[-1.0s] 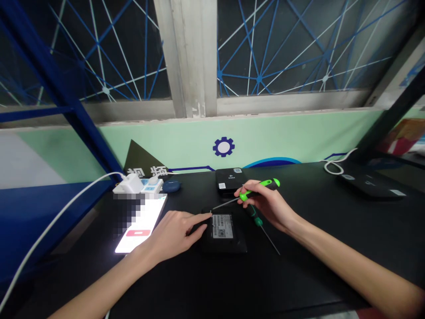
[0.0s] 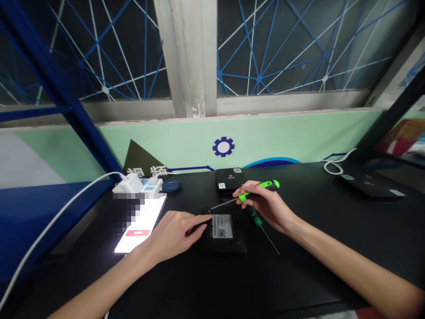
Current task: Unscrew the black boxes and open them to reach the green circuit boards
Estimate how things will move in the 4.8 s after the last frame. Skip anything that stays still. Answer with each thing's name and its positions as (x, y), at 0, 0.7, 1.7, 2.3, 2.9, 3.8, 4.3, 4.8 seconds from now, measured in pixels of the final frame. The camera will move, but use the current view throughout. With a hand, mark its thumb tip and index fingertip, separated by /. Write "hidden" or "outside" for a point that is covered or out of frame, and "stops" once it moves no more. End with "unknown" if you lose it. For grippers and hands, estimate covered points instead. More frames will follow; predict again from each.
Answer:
bright green and black screwdriver: (252, 193) (253, 195) (256, 195) (257, 191) (257, 191) (264, 185) stops
left hand: (204, 225)/(213, 217) (203, 225)/(211, 214) (202, 226)/(210, 214) (204, 229)/(213, 218) (207, 230)/(219, 218) (208, 234)/(221, 226) stops
right hand: (245, 187)/(244, 195) (244, 189)/(244, 200) (247, 186)/(251, 199) (249, 182)/(252, 195) (250, 181)/(252, 193) (257, 168)/(259, 182) stops

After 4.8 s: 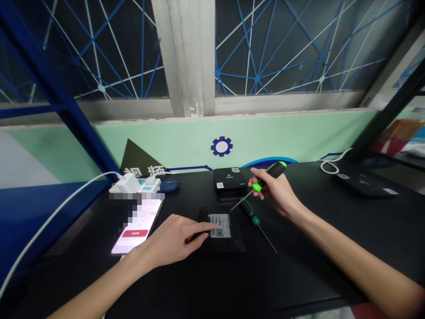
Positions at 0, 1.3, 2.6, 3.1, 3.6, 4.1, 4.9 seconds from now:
left hand: (206, 233)/(219, 225) (199, 216)/(192, 197) (210, 236)/(213, 211) (209, 236)/(213, 211) (210, 242)/(213, 210) (211, 242)/(213, 210) (209, 236)/(210, 207)
right hand: (252, 169)/(256, 182) (251, 171)/(256, 181) (251, 169)/(255, 180) (258, 170)/(261, 177) (254, 171)/(258, 179) (255, 173)/(261, 183) (250, 180)/(254, 196)

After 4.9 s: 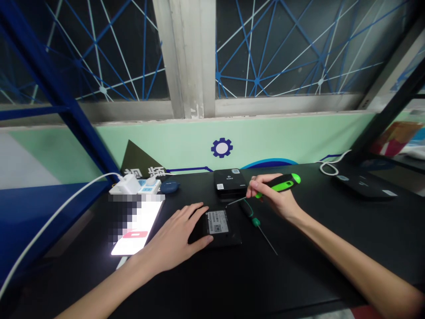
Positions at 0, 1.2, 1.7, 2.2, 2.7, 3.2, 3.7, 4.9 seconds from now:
bright green and black screwdriver: (267, 190) (262, 184) (248, 195) (254, 194) (255, 195) (256, 192) (251, 194) (232, 180)
left hand: (210, 238)/(210, 208) (209, 238)/(209, 207) (208, 234)/(206, 202) (207, 234)/(204, 202) (206, 234)/(203, 202) (205, 234)/(202, 201) (201, 219)/(206, 209) (205, 227)/(207, 203)
right hand: (251, 182)/(254, 198) (252, 174)/(254, 185) (241, 189)/(239, 197) (249, 179)/(248, 193) (247, 181)/(248, 195) (249, 180)/(250, 192) (242, 187)/(243, 196) (225, 200)/(224, 202)

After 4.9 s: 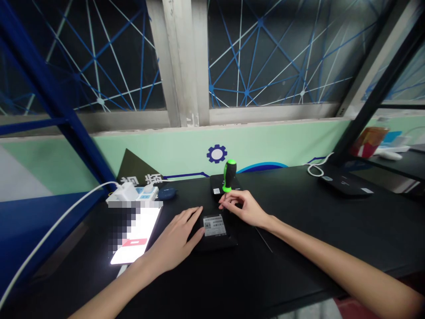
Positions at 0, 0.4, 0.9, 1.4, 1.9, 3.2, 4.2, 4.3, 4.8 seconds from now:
small dark green screwdriver: (256, 229) (257, 233) (255, 233) (250, 234) (250, 232) (250, 230) (245, 228) stops

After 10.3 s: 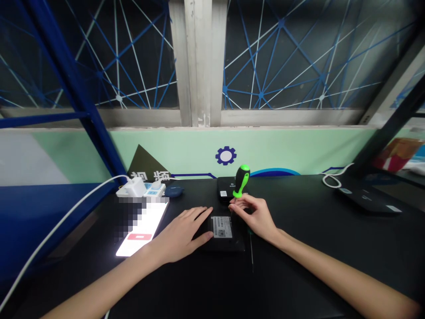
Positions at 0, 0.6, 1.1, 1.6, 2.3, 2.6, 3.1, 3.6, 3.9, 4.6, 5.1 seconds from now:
bright green and black screwdriver: (239, 190) (237, 190) (237, 189) (236, 190) (248, 186) (247, 187) (241, 194) stops
left hand: (211, 235)/(214, 209) (211, 235)/(214, 210) (211, 234)/(214, 209) (211, 234)/(214, 209) (210, 234)/(215, 215) (208, 231)/(209, 225) (211, 235)/(214, 211) stops
right hand: (232, 206)/(231, 205) (234, 205)/(230, 206) (234, 205)/(231, 205) (233, 205)/(232, 205) (240, 199)/(238, 197) (239, 200)/(238, 199) (234, 209)/(233, 209) (234, 208)/(232, 209) (237, 207)/(230, 206) (232, 209)/(233, 210) (232, 209)/(233, 211)

